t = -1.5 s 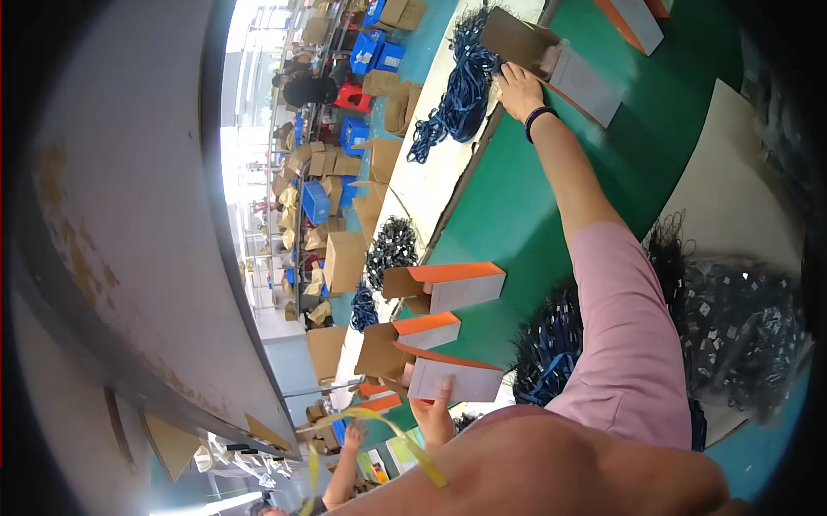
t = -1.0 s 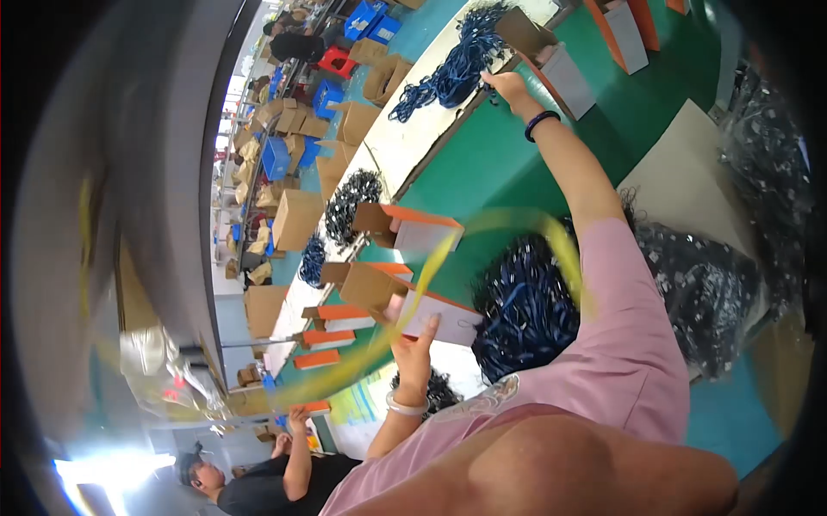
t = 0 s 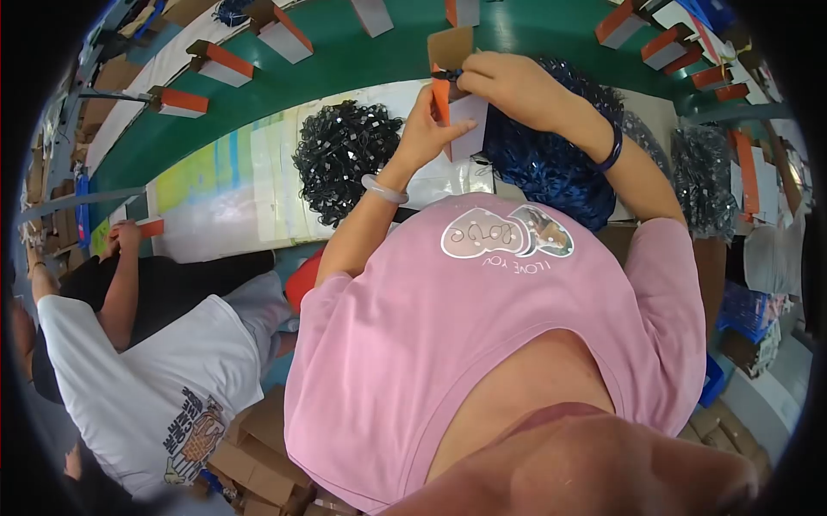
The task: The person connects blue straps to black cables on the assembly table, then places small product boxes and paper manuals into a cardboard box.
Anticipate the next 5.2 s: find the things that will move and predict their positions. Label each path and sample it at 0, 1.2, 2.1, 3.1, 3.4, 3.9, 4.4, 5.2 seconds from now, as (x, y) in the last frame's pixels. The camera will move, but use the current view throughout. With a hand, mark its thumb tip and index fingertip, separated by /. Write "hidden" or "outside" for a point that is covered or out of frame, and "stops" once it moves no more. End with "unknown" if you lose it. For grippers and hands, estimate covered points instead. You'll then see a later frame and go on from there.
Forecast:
orange and white product box: (459, 103) (509, 13) outside stops
left hand: (476, 126)/(453, 85) (396, 53)/(401, 28) unknown
right hand: (481, 92)/(470, 85) (534, 20)/(533, 8) (522, 1)/outside outside/(770, 261) outside/(657, 402) unknown

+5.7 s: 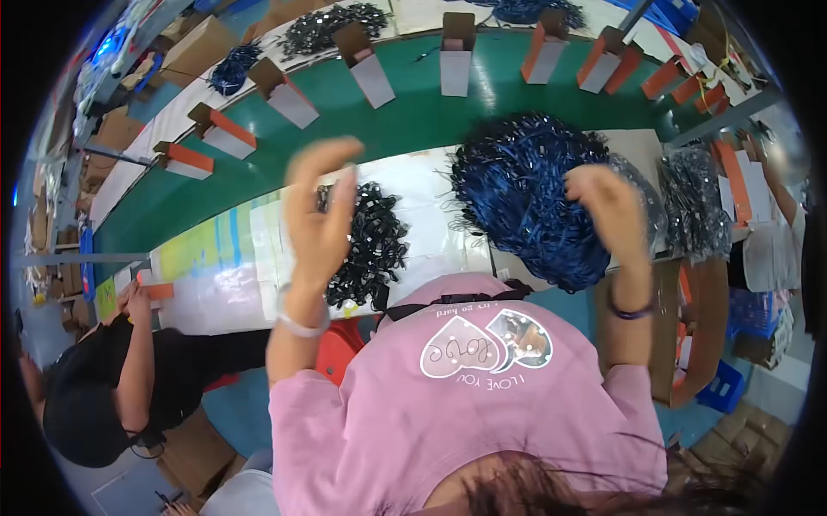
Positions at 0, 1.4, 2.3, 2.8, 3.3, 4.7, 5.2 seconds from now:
blue strap: hidden (590, 111) (410, 215) (409, 185) (430, 218) (517, 62) hidden
short black cable: hidden hidden hidden (391, 190) (426, 208) (513, 72) hidden
short black cable: hidden hidden hidden hidden (389, 113) (389, 113) (396, 131)
right hand: (580, 184)/(573, 181) (546, 45)/outside (430, 228)/(440, 227) (437, 218)/(435, 213) (442, 244)/(446, 243) (525, 61)/(522, 61) (485, 26)/(489, 17)

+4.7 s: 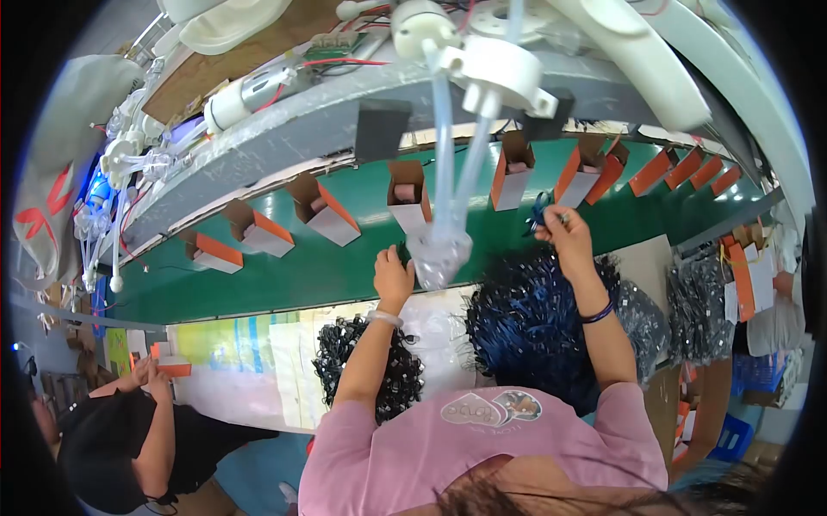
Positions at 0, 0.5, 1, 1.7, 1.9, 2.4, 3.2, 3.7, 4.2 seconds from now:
short black cable: (403, 254) (413, 277) (453, 323) (477, 378) (476, 389) (469, 392) (599, 483) (598, 422) hidden
blue strap: hidden hidden hidden hidden hidden (632, 393) (673, 440) (675, 405) hidden
left hand: (410, 263)/(396, 248) (412, 289)/(409, 284) (449, 339)/(446, 332) (475, 379)/(475, 374) (472, 391)/(472, 387) (465, 386)/(462, 383) (583, 468)/(587, 461) (600, 425)/(601, 416) (609, 431)/(615, 422)
right hand: (546, 214)/(543, 211) (507, 157)/(511, 145) (490, 183)/(495, 159) (571, 337)/(578, 337) (561, 342)/(569, 339) (657, 348)/(663, 327) (775, 331)/(772, 290) (764, 308)/(756, 282) (723, 319)/(713, 286)

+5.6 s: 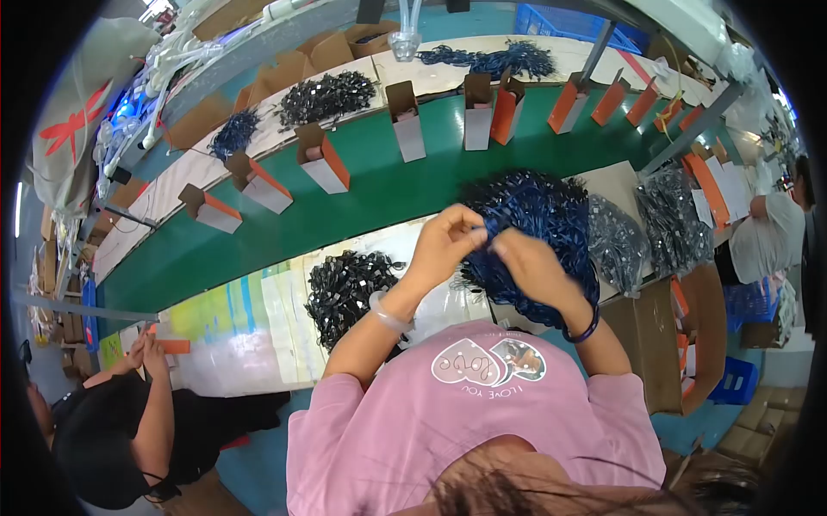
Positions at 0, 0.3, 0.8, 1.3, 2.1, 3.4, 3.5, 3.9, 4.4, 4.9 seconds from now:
blue strap: (490, 231) (480, 227) (481, 249) (469, 205) hidden hidden hidden hidden hidden hidden
blue strap: hidden hidden hidden hidden hidden (531, 256) (555, 267) (513, 268) (483, 273) (413, 273)
left hand: (484, 244)/(481, 240) (477, 237)/(474, 233) (476, 258)/(474, 255) (459, 240)/(460, 217) (427, 256)/(430, 248) (442, 226)/(441, 221) (441, 247)/(438, 243) (564, 322)/(567, 296) (476, 283)/(470, 269) (386, 265)/(390, 256)
right hand: (501, 248)/(501, 243) (493, 244)/(488, 244) (493, 251)/(491, 246) (476, 201)/(468, 195) (452, 109)/(450, 101) (603, 285)/(604, 263) (625, 285)/(626, 260) (547, 275)/(530, 252) (466, 293)/(454, 223) (434, 279)/(440, 289)

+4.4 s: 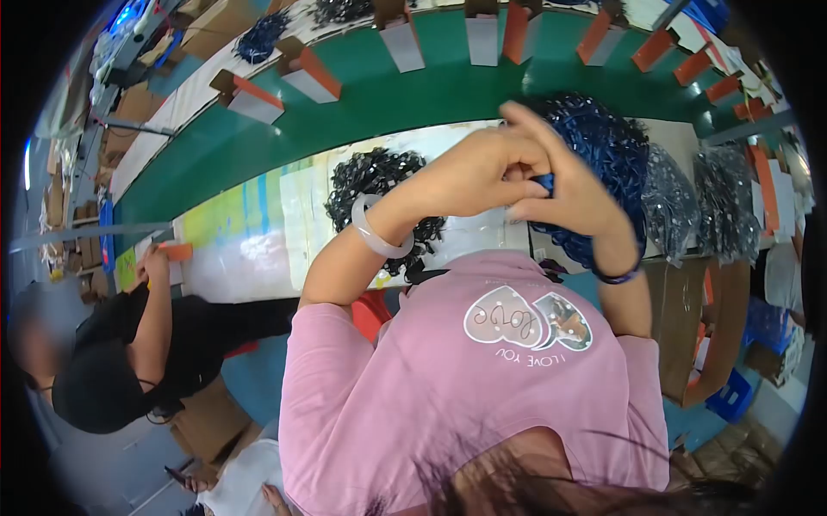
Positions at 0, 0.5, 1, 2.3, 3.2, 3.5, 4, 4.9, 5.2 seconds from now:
blue strap: (543, 184) (450, 179) (485, 151) hidden hidden hidden hidden hidden hidden
short black cable: hidden (432, 168) (476, 173) hidden hidden hidden hidden hidden hidden
blue strap: hidden hidden hidden hidden hidden hidden hidden (564, 177) (492, 155)
left hand: (533, 195)/(527, 177) (421, 167)/(426, 158) (466, 168)/(465, 165) (486, 159)/(486, 136) (506, 183)/(512, 169) (577, 200)/(580, 191) (580, 215)/(570, 207) (551, 203)/(556, 191) (440, 153)/(437, 146)
right hand: (520, 205)/(516, 117) (474, 189)/(478, 202) (497, 143)/(492, 150) (507, 7)/(510, 1) (575, 54)/(567, 31) (658, 203)/(664, 186) (638, 234)/(644, 216) (576, 171)/(564, 124) (537, 176)/(545, 173)

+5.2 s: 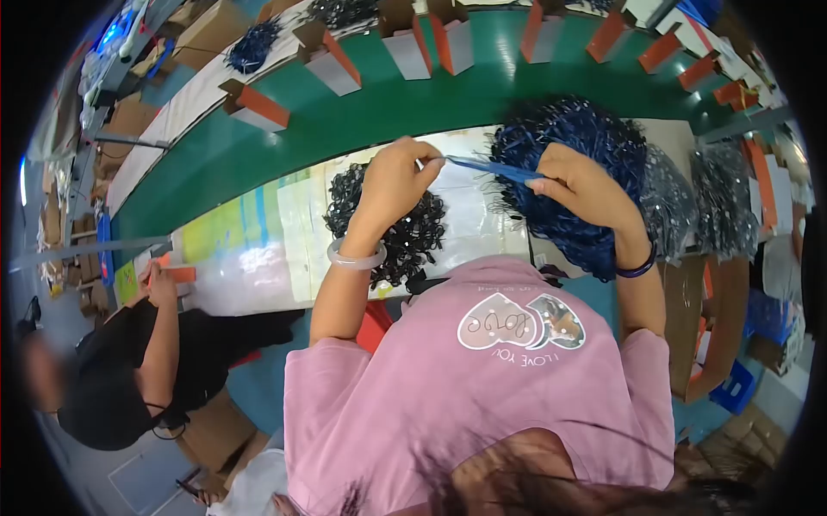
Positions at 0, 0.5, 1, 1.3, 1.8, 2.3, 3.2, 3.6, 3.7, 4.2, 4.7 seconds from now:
blue strap: (491, 168) (466, 208) (485, 200) (491, 217) (488, 186) (484, 192) (512, 192) (512, 193) (508, 176) (496, 109) hidden
short black cable: hidden (452, 216) (467, 218) (474, 216) (477, 197) (472, 203) (500, 186) (503, 196) (497, 172) (494, 119) hidden
left hand: (439, 167)/(436, 160) (449, 225)/(447, 217) (461, 217)/(458, 205) (484, 231)/(494, 198) (474, 207)/(479, 192) (463, 197)/(473, 187) (497, 201)/(502, 200) (497, 201)/(500, 190) (498, 180)/(497, 173) (475, 167)/(485, 140) (457, 176)/(463, 168)
right hand: (537, 189)/(545, 185) (475, 210)/(486, 218) (496, 200)/(508, 204) (504, 220)/(511, 221) (498, 184)/(493, 183) (499, 186)/(496, 191) (506, 175)/(510, 182) (512, 179)/(510, 168) (514, 169)/(505, 156) (500, 103)/(490, 92) (491, 18)/(485, 15)

